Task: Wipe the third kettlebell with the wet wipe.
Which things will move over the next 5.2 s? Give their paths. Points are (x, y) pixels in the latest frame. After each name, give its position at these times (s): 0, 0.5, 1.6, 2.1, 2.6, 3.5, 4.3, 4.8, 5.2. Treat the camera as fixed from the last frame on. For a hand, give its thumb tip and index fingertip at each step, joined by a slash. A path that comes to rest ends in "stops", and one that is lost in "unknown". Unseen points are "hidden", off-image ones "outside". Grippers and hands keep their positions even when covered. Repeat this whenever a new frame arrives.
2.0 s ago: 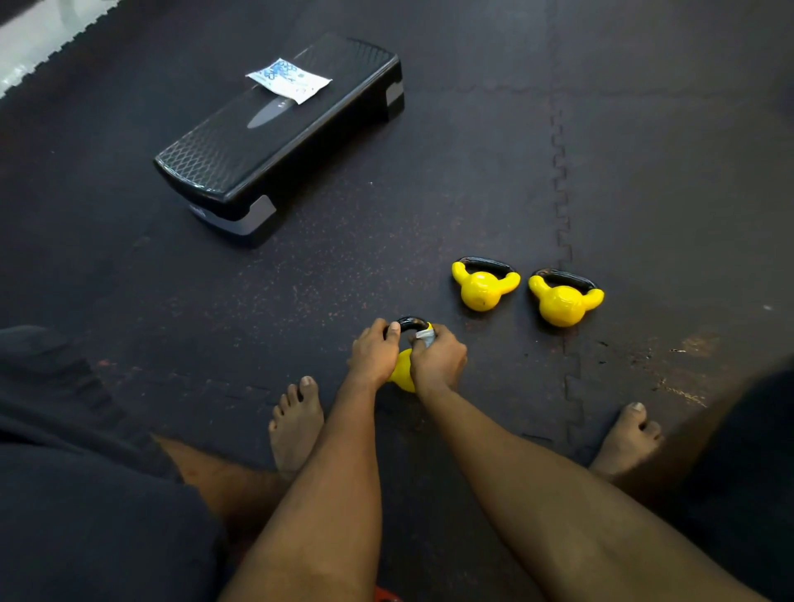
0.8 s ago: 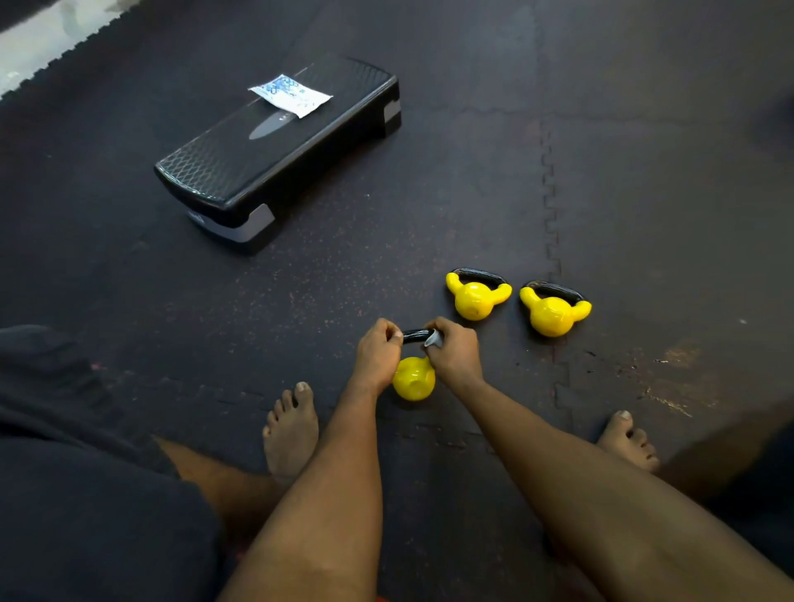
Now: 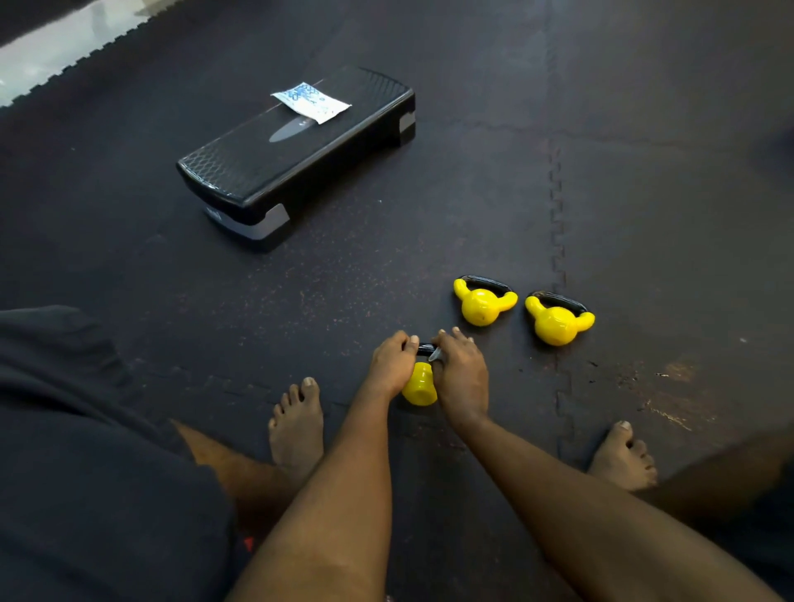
yellow kettlebell with black handle: (421, 377) (424, 376) (430, 381) (426, 375) (453, 377) stops
white wet wipe: (435, 355) (443, 349) (460, 369) (452, 352) (482, 352) (487, 364) hidden hidden hidden
left hand: (412, 337)/(410, 355) (414, 335)/(411, 352) (425, 335)/(428, 351) (399, 338)/(405, 349) (450, 352)/(457, 346) (448, 359)/(446, 356) (447, 369)/(446, 362) stops
right hand: (442, 361)/(436, 342) (443, 355)/(440, 349) (443, 372)/(444, 367) (437, 361)/(442, 348) (477, 360)/(474, 345) (494, 356)/(485, 350) (465, 339)/(460, 356) (464, 338)/(465, 347) (465, 338)/(464, 354)

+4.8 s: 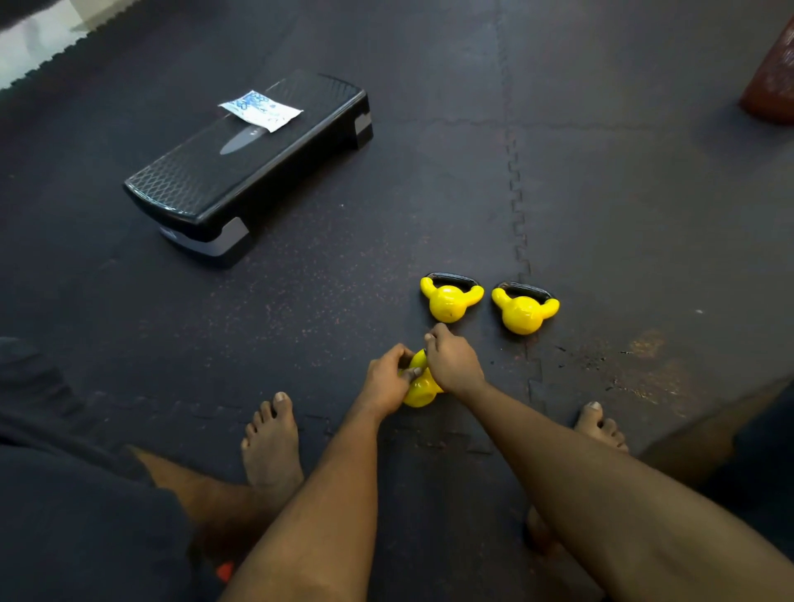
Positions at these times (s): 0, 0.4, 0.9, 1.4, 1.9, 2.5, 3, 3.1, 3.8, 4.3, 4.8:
white wet wipe: hidden hidden hidden (459, 355) (457, 360) (460, 373) (442, 352) (444, 338) hidden hidden (441, 345)
right hand: (430, 337)/(432, 346) (432, 337)/(432, 352) (432, 358)/(430, 336) (452, 366)/(467, 345) (446, 387)/(468, 354) (459, 385)/(473, 364) (449, 333)/(440, 347) (449, 334)/(439, 350) (444, 327)/(438, 345) (452, 322)/(446, 348) (445, 351)/(438, 345)

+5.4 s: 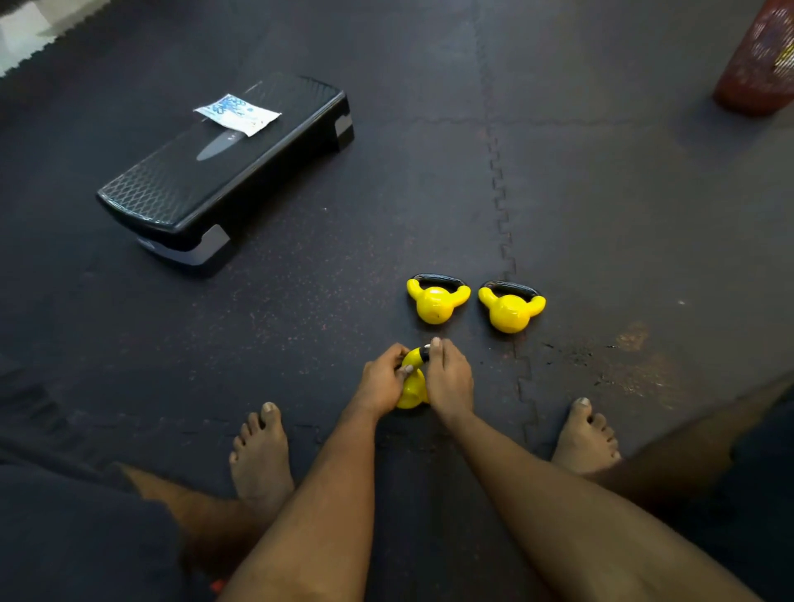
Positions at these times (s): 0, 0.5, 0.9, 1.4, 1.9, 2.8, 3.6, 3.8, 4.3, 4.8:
yellow kettlebell with black handle: (414, 384) (418, 384) (418, 384) (418, 383) (419, 379) (419, 380) (416, 378) (401, 371) (397, 359) (396, 355)
white wet wipe: (435, 363) (440, 374) (441, 371) (444, 376) (445, 359) (451, 360) (457, 363) (437, 341) (416, 336) (416, 319)
left hand: (410, 368)/(412, 363) (409, 367)/(410, 361) (409, 367)/(411, 361) (409, 367)/(412, 362) (410, 362)/(412, 357) (410, 361)/(412, 355) (402, 357)/(402, 351) (382, 352)/(382, 348) (374, 351)/(372, 354) (369, 330)/(368, 333)
right hand: (438, 343)/(429, 355) (441, 305)/(430, 337) (446, 308)/(433, 348) (456, 323)/(441, 357) (451, 366)/(450, 354) (444, 365)/(449, 364) (441, 366)/(450, 366) (427, 350)/(432, 342) (428, 346)/(416, 334) (420, 317)/(421, 317)

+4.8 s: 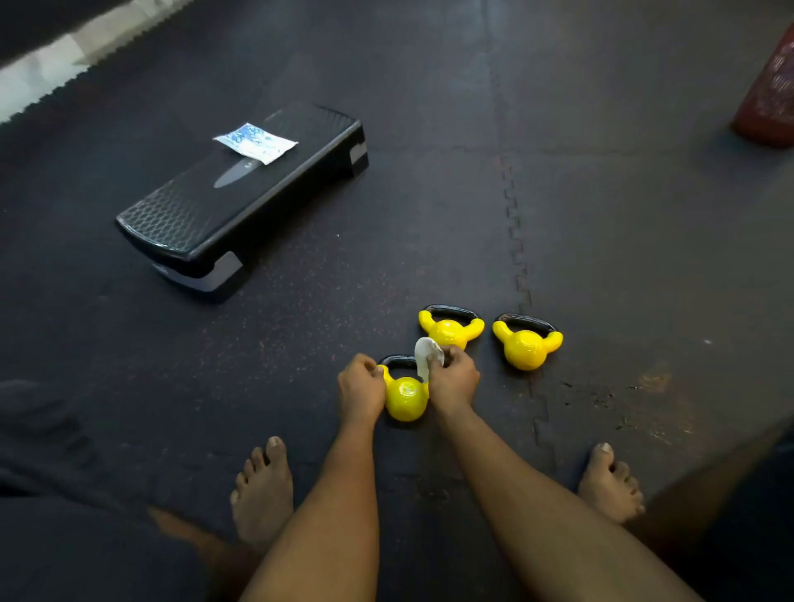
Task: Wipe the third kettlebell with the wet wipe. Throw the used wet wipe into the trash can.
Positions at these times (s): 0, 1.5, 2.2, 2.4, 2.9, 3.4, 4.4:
yellow kettlebell with black handle: (406, 391) (422, 385) (422, 385) (422, 385) hidden hidden hidden
white wet wipe: (428, 356) (482, 156) hidden hidden hidden hidden outside
left hand: (379, 366)/(378, 368) (465, 150)/(464, 133) unknown
right hand: (432, 354)/(433, 354) (497, 163)/(502, 153) unknown

